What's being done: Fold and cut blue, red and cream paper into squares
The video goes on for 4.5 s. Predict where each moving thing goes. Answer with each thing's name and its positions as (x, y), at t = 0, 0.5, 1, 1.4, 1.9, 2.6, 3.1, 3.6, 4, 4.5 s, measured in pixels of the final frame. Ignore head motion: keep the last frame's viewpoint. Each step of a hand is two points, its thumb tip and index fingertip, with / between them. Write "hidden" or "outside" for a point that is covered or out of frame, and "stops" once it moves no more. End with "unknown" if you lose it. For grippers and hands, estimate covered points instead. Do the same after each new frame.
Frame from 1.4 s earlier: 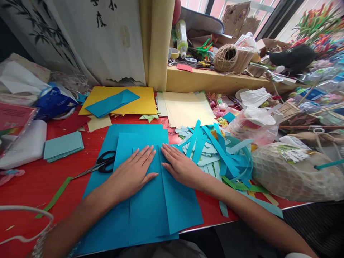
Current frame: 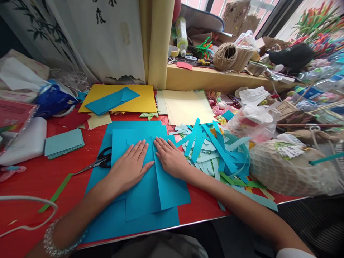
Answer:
creased blue paper piece: (142, 179) (143, 174) (144, 175) (146, 175) (144, 169) (144, 160) (142, 156) (142, 154) (142, 152) (142, 151)
creased blue paper piece: (171, 172) (171, 168) (172, 168) (172, 166) (171, 162) (171, 156) (168, 154) (167, 153) stops

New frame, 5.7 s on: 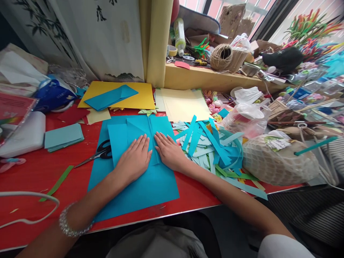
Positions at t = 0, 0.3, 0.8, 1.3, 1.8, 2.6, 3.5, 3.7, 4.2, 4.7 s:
creased blue paper piece: (139, 140) (138, 139) (141, 138) (138, 139) (135, 138) (136, 137) (134, 140) (129, 140) (121, 145) (117, 153)
creased blue paper piece: (163, 140) (164, 138) (165, 138) (164, 138) (164, 137) (164, 136) (166, 134) (166, 134) (163, 132) (137, 149)
left hand: (153, 152)/(150, 139) (153, 152)/(149, 139) (153, 152)/(151, 139) (153, 154)/(148, 140) (152, 155)/(146, 141) (151, 154)/(150, 140) (142, 162)/(154, 153) (141, 163)/(152, 154) (126, 146)/(131, 147) (116, 137)/(112, 132)

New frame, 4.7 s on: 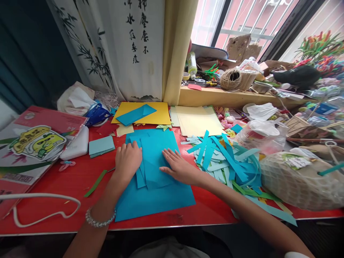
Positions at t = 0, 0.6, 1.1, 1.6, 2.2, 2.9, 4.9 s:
creased blue paper piece: (141, 161) (156, 156) (192, 136) (167, 162) (167, 163) (167, 163) hidden
creased blue paper piece: (158, 159) (160, 152) (193, 134) (170, 161) (169, 162) (170, 162) (167, 142)
black-handled scissors: (125, 162) (125, 162) (115, 168) (131, 160) stops
left hand: (141, 148)/(137, 143) (157, 146)/(159, 130) (142, 143)/(141, 138) (145, 117)/(141, 110) (147, 119)/(141, 118) (148, 113)/(138, 109) (150, 142)/(146, 124)
right hand: (160, 171)/(160, 153) (169, 158)/(173, 139) (187, 141)/(188, 142) (175, 153)/(171, 149) (175, 152)/(171, 149) (176, 155)/(173, 148) (188, 141)/(189, 136)

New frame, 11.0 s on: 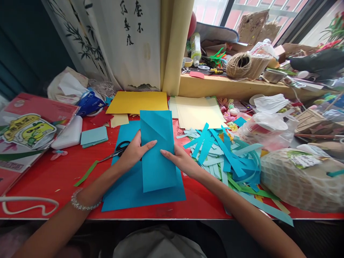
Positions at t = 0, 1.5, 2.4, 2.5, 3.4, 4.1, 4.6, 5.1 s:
creased blue paper piece: (158, 150) (159, 151) (162, 151) (162, 151) (171, 164) (162, 130) (160, 123) (137, 104)
left hand: (156, 139)/(153, 127) (159, 146)/(152, 126) (157, 149)/(150, 127) (158, 149)/(150, 128) (154, 140)/(151, 128) (142, 132)/(139, 130) (139, 124)/(138, 120) (131, 94)/(131, 90)
right hand: (164, 151)/(158, 141) (174, 141)/(173, 128) (179, 141)/(180, 124) (179, 142)/(182, 121) (171, 146)/(169, 125) (187, 130)/(183, 125) (192, 125)/(188, 121) (162, 157)/(158, 151)

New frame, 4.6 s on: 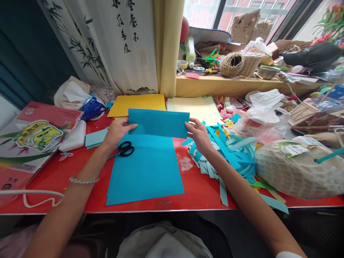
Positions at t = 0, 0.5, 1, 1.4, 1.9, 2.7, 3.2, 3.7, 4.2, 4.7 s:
creased blue paper piece: (159, 123) (137, 106) stops
large blue paper sheet: (146, 163) (146, 163) (148, 169) (154, 176) (151, 178) (158, 166) (157, 161) (158, 157) stops
large blue paper sheet: hidden hidden (144, 177) (141, 203) stops
left hand: (138, 124)/(137, 121) (130, 97)/(130, 94) (134, 155)/(137, 144) (113, 179)/(127, 168) (115, 180)/(123, 184) (146, 158)/(147, 150) (162, 192)/(173, 173) (164, 190)/(175, 170) stops
right hand: (187, 122)/(184, 119) (160, 154)/(157, 148) (154, 220)/(147, 192) (179, 208)/(164, 195) (169, 222)/(158, 194) (185, 208)/(179, 189) (186, 220)/(178, 200) (186, 220)/(180, 200) stops

